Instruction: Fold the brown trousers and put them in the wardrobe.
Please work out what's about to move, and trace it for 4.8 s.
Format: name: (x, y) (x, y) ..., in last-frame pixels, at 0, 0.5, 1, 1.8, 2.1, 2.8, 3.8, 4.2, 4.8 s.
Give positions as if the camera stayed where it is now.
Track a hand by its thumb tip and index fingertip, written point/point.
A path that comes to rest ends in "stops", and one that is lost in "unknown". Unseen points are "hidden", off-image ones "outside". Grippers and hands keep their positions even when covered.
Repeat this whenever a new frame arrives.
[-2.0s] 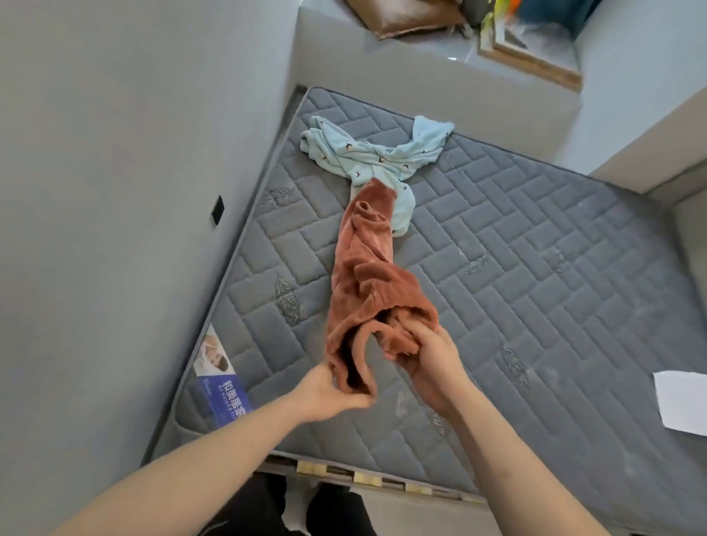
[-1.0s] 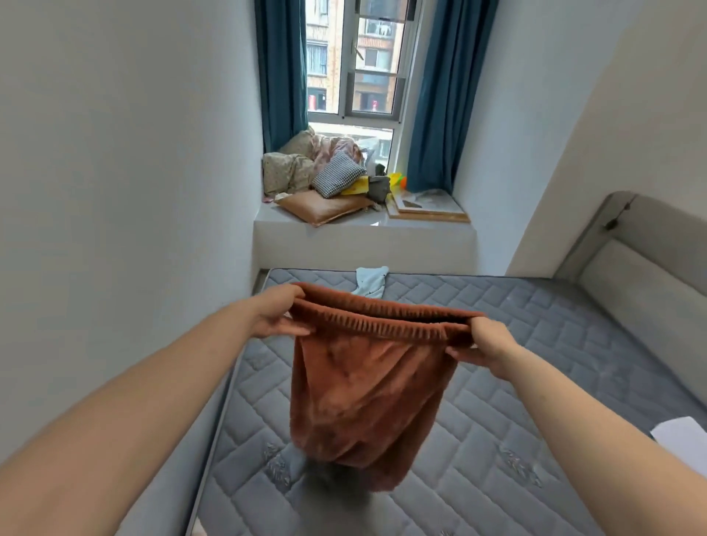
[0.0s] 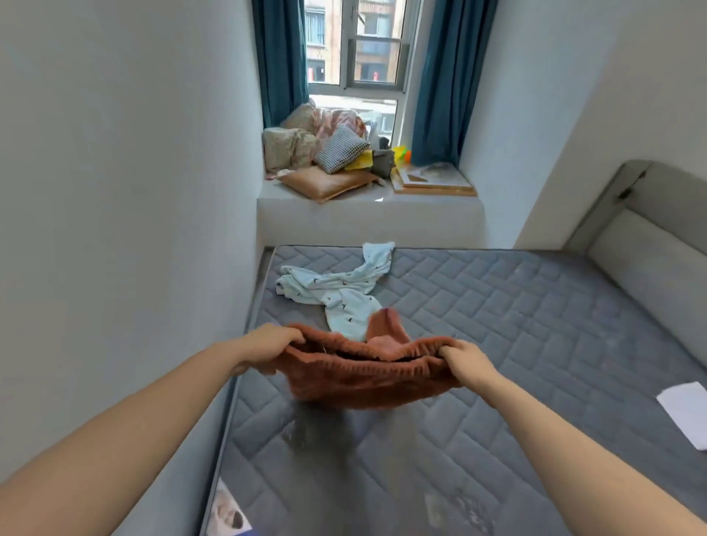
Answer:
brown fleece trousers: (370, 370) (355, 415) (367, 158) (357, 414) (352, 446) (365, 469) (356, 455) (360, 457) (391, 444)
left hand: (304, 334)/(304, 344) (275, 383)/(289, 380) (327, 9)/outside (283, 461)/(282, 463) outside outside outside outside outside/(425, 499)
right hand: (442, 348)/(430, 347) (436, 390)/(425, 393) (497, 65)/(494, 50) (425, 459)/(433, 451) outside outside outside/(355, 518) outside/(384, 516) outside/(461, 529)

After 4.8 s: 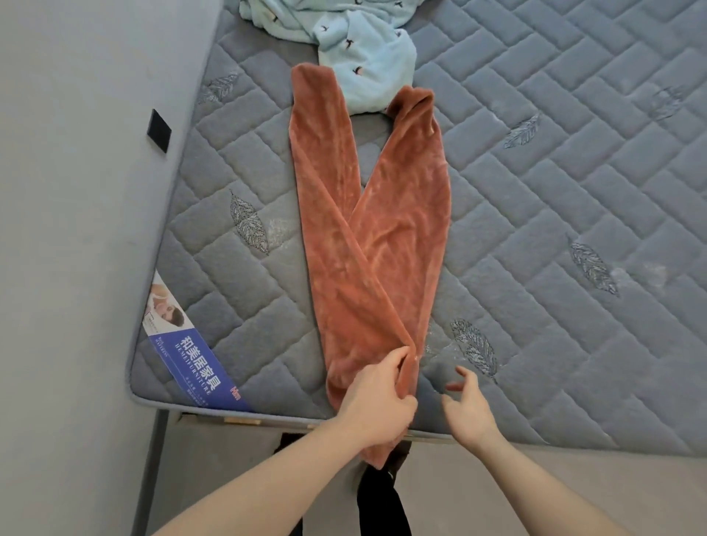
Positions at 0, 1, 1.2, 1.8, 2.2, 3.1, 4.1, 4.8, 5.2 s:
brown fleece trousers: (373, 265) (372, 259) (374, 243) (384, 226) (380, 223) (393, 210) (396, 195) (392, 214) (392, 242)
left hand: (404, 394)/(410, 344) (316, 249)/(296, 216) (324, 242)/(305, 208) (344, 234)/(310, 178) (345, 236)/(309, 177) (345, 235)/(310, 177) (345, 236)/(309, 179) (344, 234)/(307, 176) (342, 233)/(311, 197)
right hand: (444, 398)/(455, 371) (364, 264)/(385, 254) (379, 257)/(376, 258) (398, 234)/(410, 210) (366, 179)/(369, 165) (395, 155)/(390, 150) (406, 92)/(399, 103) (414, 189)/(417, 195) (409, 231)/(432, 236)

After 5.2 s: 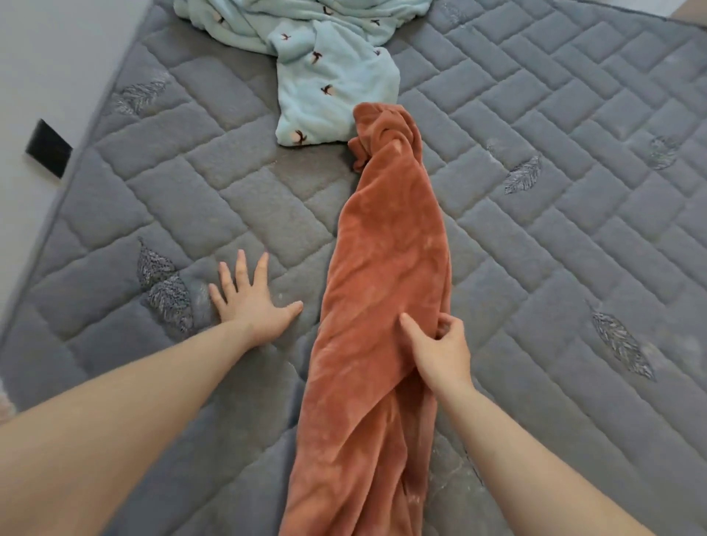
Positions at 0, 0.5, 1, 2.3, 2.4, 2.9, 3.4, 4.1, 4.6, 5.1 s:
brown fleece trousers: (378, 320) (377, 366) (384, 371) outside outside (396, 392) (373, 355) (370, 353) (368, 349) (372, 337)
left hand: (305, 303)/(261, 250) (335, 535)/(313, 478) outside outside outside (353, 473)/(334, 472) (335, 365)/(294, 332) (329, 353)/(291, 317) (380, 208)/(342, 219) (365, 230)/(372, 215)
right hand: (403, 308)/(432, 311) (375, 460)/(393, 444) (430, 508)/(448, 516) outside outside (478, 436)/(447, 488) (376, 389)/(421, 379) (383, 382)/(424, 360) (403, 217)/(439, 226) (425, 209)/(429, 198)

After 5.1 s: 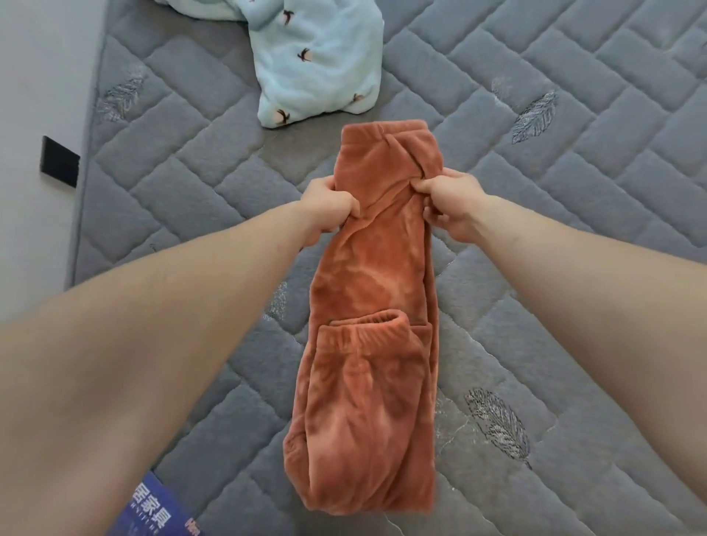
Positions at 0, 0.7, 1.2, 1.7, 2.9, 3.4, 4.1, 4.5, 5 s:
brown fleece trousers: (370, 320) (374, 419) (370, 413) (375, 428) hidden hidden hidden hidden hidden
left hand: (353, 216)/(359, 200) (322, 425)/(346, 406) (311, 498)/(352, 451) (375, 398)/(366, 382) unknown
right hand: (413, 186)/(416, 176) (440, 455)/(416, 418) (441, 486)/(426, 468) (387, 461)/(416, 489) unknown

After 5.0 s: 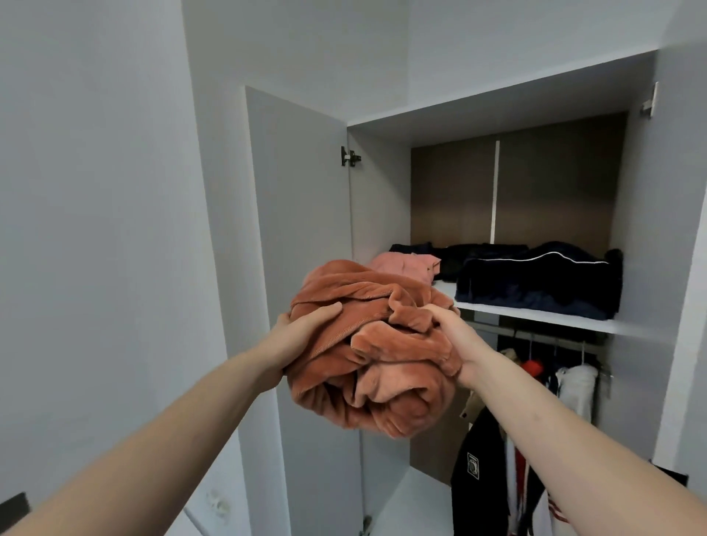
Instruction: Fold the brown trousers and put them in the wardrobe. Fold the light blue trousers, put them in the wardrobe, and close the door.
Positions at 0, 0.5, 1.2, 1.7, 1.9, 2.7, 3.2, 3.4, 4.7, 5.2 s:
brown fleece trousers: (372, 348) (400, 269) (402, 231) (401, 250) (399, 248) (402, 251) (400, 248) (400, 248) hidden hidden
left hand: (344, 304)/(316, 313) (389, 240)/(358, 243) (396, 211)/(374, 208) (388, 234)/(383, 237) (388, 222)/(383, 224) (404, 241)/(402, 235) (358, 259)/(359, 244) (320, 287)/(320, 272) unknown
right hand: (406, 312)/(402, 316) (428, 243)/(425, 248) (424, 207)/(425, 214) (420, 227)/(433, 240) (424, 218)/(441, 214) (414, 238)/(420, 234) (381, 253)/(377, 242) (348, 278)/(341, 265) unknown

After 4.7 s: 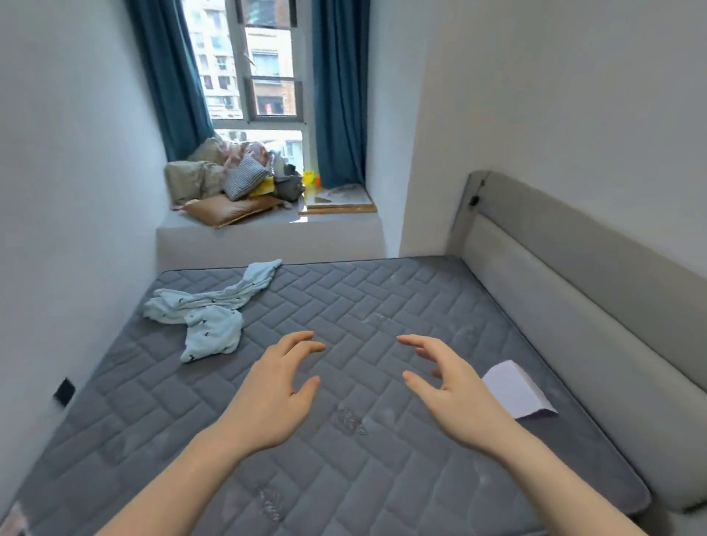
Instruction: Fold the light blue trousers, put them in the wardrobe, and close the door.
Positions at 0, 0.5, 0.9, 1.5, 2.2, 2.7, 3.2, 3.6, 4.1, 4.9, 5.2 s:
light blue patterned trousers: (210, 312) (210, 312) (210, 312) (210, 312) (210, 312) (210, 312) (211, 318) (180, 349) (150, 370) (117, 382) (106, 366)
left hand: (318, 379)/(327, 351) (106, 431)/(111, 400) (45, 414)/(54, 395) (99, 418)/(103, 408) (135, 442)/(124, 415) (135, 440)/(123, 410) (134, 440)/(124, 407) (127, 451)/(112, 428) (128, 430)/(123, 409) (28, 325)/(12, 351) outside
right hand: (408, 374)/(399, 341) (227, 369)/(215, 346) (149, 368)/(148, 349) (176, 385)/(182, 371) (182, 373)/(197, 345) (192, 383)/(195, 386) (191, 373)/(193, 369) (166, 421)/(176, 417) (108, 363)/(109, 371) (94, 419)/(126, 371) (18, 366)/(30, 345)

